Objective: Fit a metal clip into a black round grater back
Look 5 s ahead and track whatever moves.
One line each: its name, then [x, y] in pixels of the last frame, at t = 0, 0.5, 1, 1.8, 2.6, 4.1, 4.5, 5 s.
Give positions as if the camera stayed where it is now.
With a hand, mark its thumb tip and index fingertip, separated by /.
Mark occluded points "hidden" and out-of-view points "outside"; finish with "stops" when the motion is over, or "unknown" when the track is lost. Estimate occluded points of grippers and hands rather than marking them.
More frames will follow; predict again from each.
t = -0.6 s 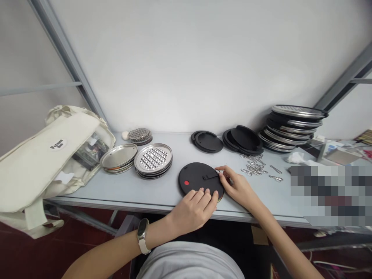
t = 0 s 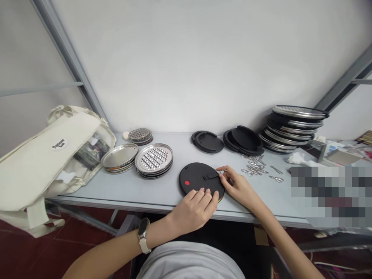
right hand: [220, 174]/[216, 172] [220, 174]/[218, 172] [220, 175]/[218, 172] [220, 175]/[218, 172] [220, 176]/[218, 172] [223, 172]/[222, 174] [227, 169]/[226, 171] [221, 171]/[222, 176]

